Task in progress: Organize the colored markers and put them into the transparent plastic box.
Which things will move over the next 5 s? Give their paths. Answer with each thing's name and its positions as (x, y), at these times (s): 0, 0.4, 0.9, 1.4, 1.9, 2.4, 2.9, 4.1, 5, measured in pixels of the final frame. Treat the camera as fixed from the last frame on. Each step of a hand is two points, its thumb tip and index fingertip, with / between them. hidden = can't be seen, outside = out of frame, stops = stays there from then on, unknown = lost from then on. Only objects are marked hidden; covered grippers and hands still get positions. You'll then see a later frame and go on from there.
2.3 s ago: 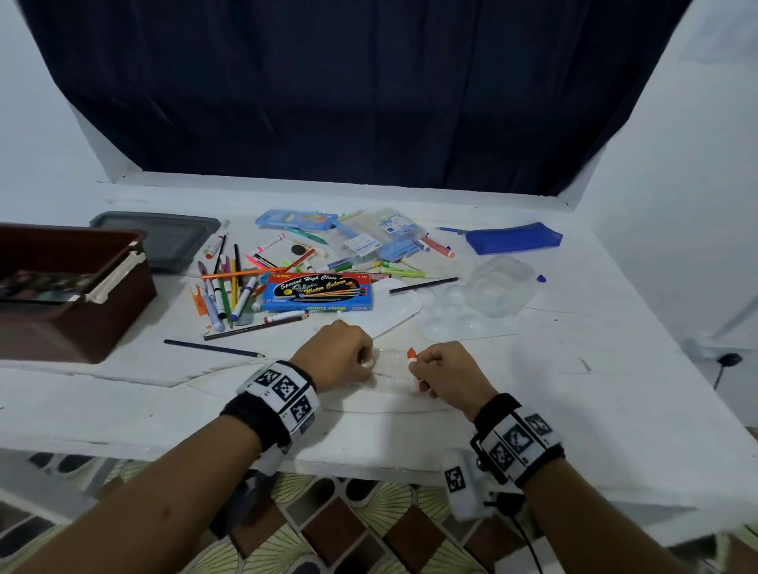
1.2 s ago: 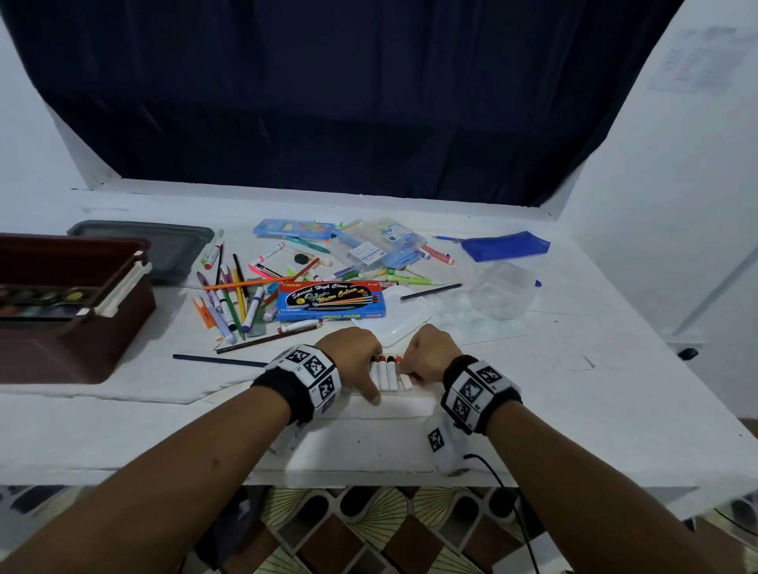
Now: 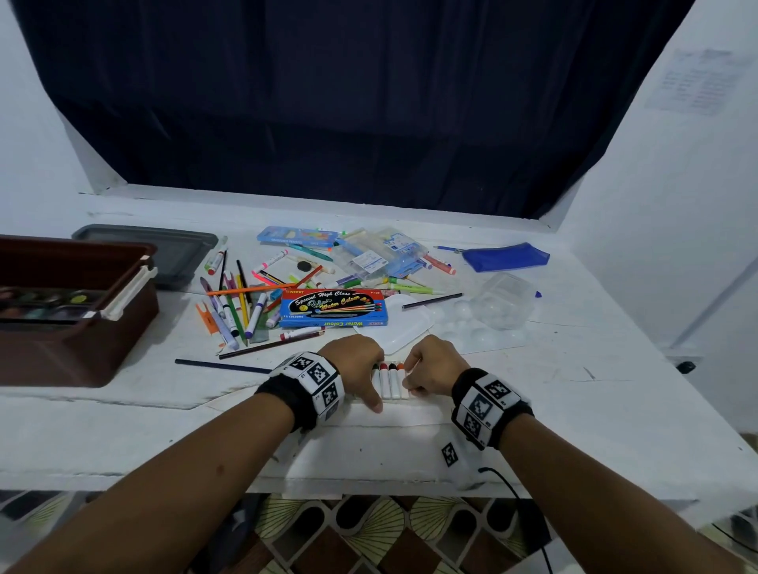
white crayon marker with light green tip: hidden hidden hidden hidden hidden (400, 298) (400, 357) (416, 370) (415, 389)
white crayon marker with amber tip: hidden hidden hidden (424, 273) (437, 267) (440, 315) (432, 376) stops
left hand: (386, 408)/(376, 372) (393, 353)/(392, 335) (386, 268)/(392, 273) (398, 271)/(410, 276) (413, 273)/(412, 275) (409, 301)/(408, 293) (402, 355)/(412, 357) (416, 380)/(410, 368) (417, 377)/(413, 369)
right hand: (408, 385)/(408, 376) (428, 313)/(431, 320) (421, 269)/(422, 265) (427, 267)/(434, 261) (444, 264)/(451, 269) (449, 319)/(448, 323) (439, 387)/(440, 386) (421, 384)/(431, 370) (434, 383)/(446, 387)

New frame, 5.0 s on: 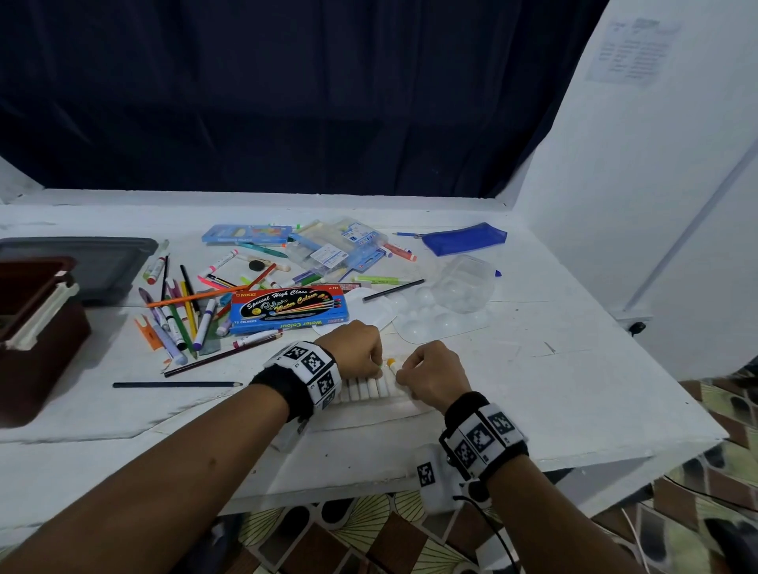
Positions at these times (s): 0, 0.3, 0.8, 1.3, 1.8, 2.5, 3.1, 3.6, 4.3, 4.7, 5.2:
transparent plastic case with blue labels: (339, 245) (339, 245) (339, 245) (339, 245) (339, 245) (339, 245) (339, 245) (340, 253) (395, 219) (430, 246) (407, 247)
left hand: (382, 372)/(378, 365) (383, 371)/(381, 356) (384, 370)/(379, 359) (382, 371)/(379, 362) (381, 371)/(378, 360) (380, 373)/(378, 362) (305, 302)/(306, 307) (314, 261)/(311, 249) (315, 266)/(301, 250) (315, 264)/(302, 257) (300, 271)/(303, 264)
right hand: (399, 378)/(412, 379) (398, 382)/(404, 381) (389, 384)/(392, 378) (400, 379)/(393, 369) (393, 381)/(401, 385) (396, 376)/(390, 364) (389, 277)/(392, 278) (371, 248)/(381, 250) (419, 193)/(417, 194) (456, 239)/(458, 237) (383, 241)/(378, 244)

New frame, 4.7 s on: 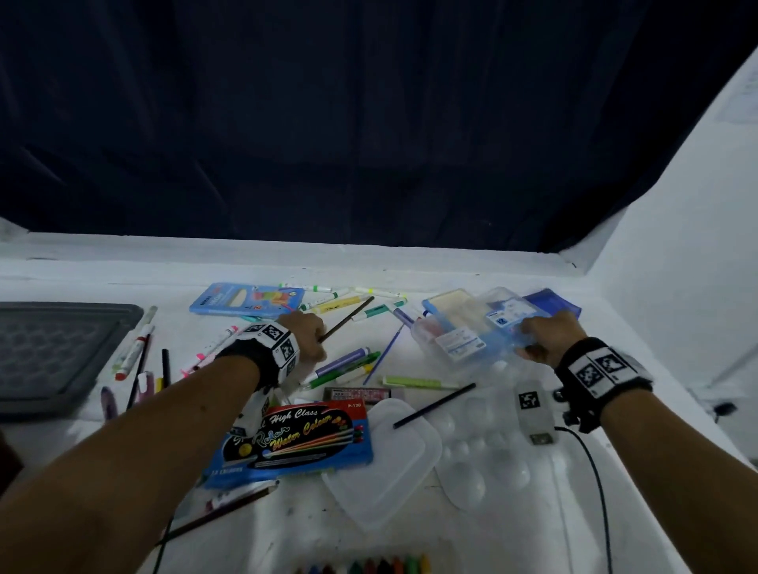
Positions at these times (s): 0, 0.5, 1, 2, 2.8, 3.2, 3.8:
white crayon marker with yellow tip: (368, 369) (368, 369) (358, 372) (354, 307) hidden hidden hidden
blue and red water colour box: (294, 441) (294, 441) (294, 441) (294, 441) (291, 446) (291, 480) outside
transparent plastic case with blue labels: (480, 324) (447, 329) stops
flat light blue marker pack: (248, 301) (248, 301) (245, 300) (194, 323) stops
left hand: (332, 353)/(315, 342) (312, 362)/(316, 349) (273, 318)/(290, 301) (196, 360)/(199, 360) (163, 453)/(170, 436) (235, 460)/(211, 458) (133, 425)/(114, 412)
right hand: (521, 330)/(523, 327) (423, 335)/(417, 340) (365, 370)/(366, 369) (327, 320)/(318, 317) (335, 400)/(333, 388) (364, 400)/(364, 378) (283, 390)/(256, 379)

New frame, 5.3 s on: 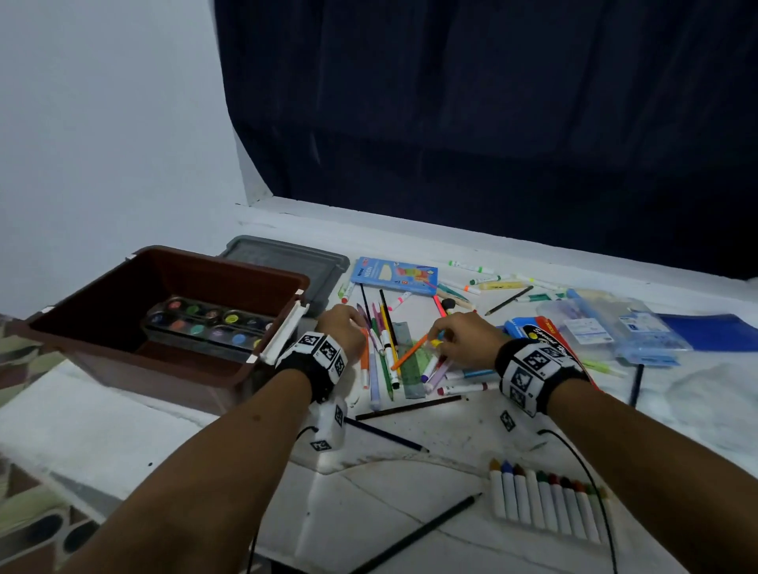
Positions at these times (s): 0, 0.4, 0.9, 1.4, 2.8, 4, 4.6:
white crayon marker with yellow tip: (437, 343) (555, 382) hidden hidden outside outside (705, 433)
white crayon marker with violet tip: hidden hidden hidden hidden outside outside (680, 397)
blue and red water colour box: (539, 335) (539, 335) (603, 377) (560, 332) (490, 318) stops
left hand: (354, 337)/(367, 332) (462, 349)/(467, 350) (605, 428)/(599, 397) (554, 359)/(562, 343) outside outside (670, 421)/(667, 383)
right hand: (436, 342)/(428, 342) (558, 384)/(547, 385) (726, 444)/(724, 453) (677, 443)/(691, 436) outside outside (700, 445)/(700, 437)

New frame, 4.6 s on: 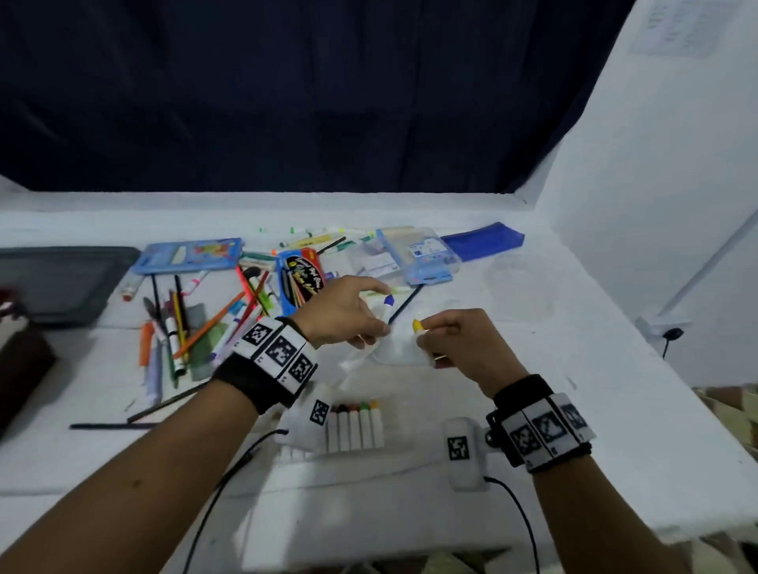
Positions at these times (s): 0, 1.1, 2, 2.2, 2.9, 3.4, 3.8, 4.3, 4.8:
white crayon marker with red-orange tip: (355, 427) (355, 427) (355, 427) (355, 427) (355, 427) (355, 427) (355, 427) (418, 410) (398, 417)
white crayon marker with light green tip: (366, 426) (366, 426) (366, 426) (366, 426) (366, 426) (366, 426) (366, 426) (427, 409) (408, 419)
white crayon marker with amber tip: (377, 424) (377, 424) (377, 424) (377, 424) (377, 424) (377, 424) (377, 424) (437, 405) hidden
white crayon marker with yellow tip: (420, 331) (387, 413) hidden hidden (391, 415) hidden hidden hidden hidden
white crayon marker with violet tip: (386, 309) hidden (382, 418) (383, 421) (385, 429) (385, 429) (385, 429) hidden hidden
clear plastic crayon tray: (349, 428) (349, 428) (349, 428) (349, 428) (349, 428) (349, 428) (349, 428) (399, 410) (375, 412)
blue and red water colour box: (302, 281) (302, 281) (302, 281) (302, 281) (302, 282) (315, 279) (321, 331) (315, 439) (282, 411)
left hand: (390, 331)/(393, 299) (381, 423)/(380, 416) (386, 428)/(380, 410) (387, 426)/(382, 405) (315, 299)/(298, 313) (333, 312)/(304, 308) (291, 421)/(286, 379) (260, 559)/(284, 472) (218, 501)/(255, 423)
right hand: (419, 342)/(420, 335) (391, 414)/(399, 422) (393, 438)/(388, 409) (395, 437)/(388, 409) (376, 437)/(371, 390) (379, 457)/(372, 407) (385, 465)/(377, 414) (439, 448)/(420, 392) (409, 463)/(409, 412)

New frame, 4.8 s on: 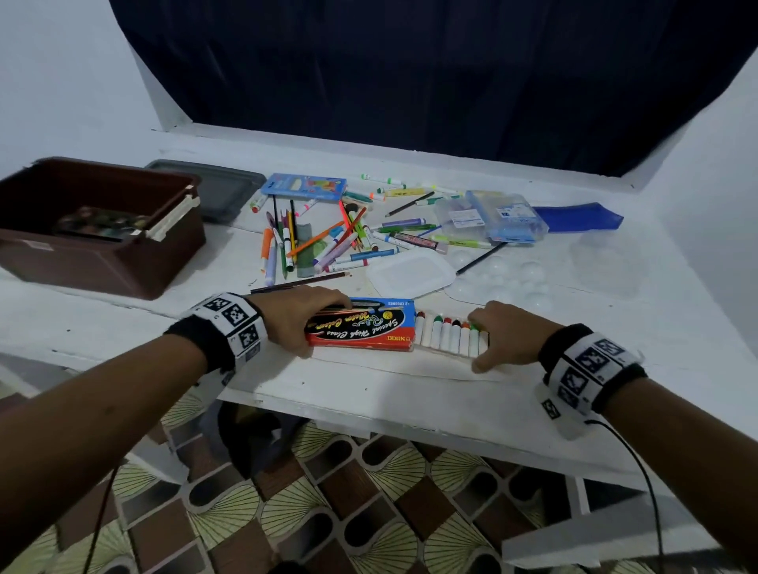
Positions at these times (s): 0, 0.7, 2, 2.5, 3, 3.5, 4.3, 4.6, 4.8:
white crayon marker with red-orange tip: (464, 338) (383, 353) hidden hidden hidden hidden hidden hidden hidden
white crayon marker with light green tip: (474, 341) (392, 356) hidden hidden hidden hidden hidden hidden hidden
clear plastic crayon tray: (443, 335) (354, 345) (327, 356) (327, 359) (336, 348) (340, 353) (330, 355) (333, 335) (325, 336)
blue and red water colour box: (360, 323) (262, 337) (253, 334) (256, 335) (256, 333) (259, 331) (253, 333) (252, 326) (259, 322)
left hand: (314, 354)/(349, 308) (208, 387)/(264, 322) (251, 368)/(282, 324) (255, 366)/(285, 325) (257, 363)/(284, 324) (264, 360)/(286, 321) (278, 374)/(307, 311) (268, 362)/(295, 312) (273, 355)/(296, 303)
right hand: (469, 371)/(476, 335) (385, 380)/(392, 332) (332, 381)/(340, 338) (328, 384)/(336, 340) (332, 378)/(354, 328) (335, 382)/(347, 351) (312, 382)/(341, 333) (317, 355)/(341, 305) (303, 358)/(330, 310)

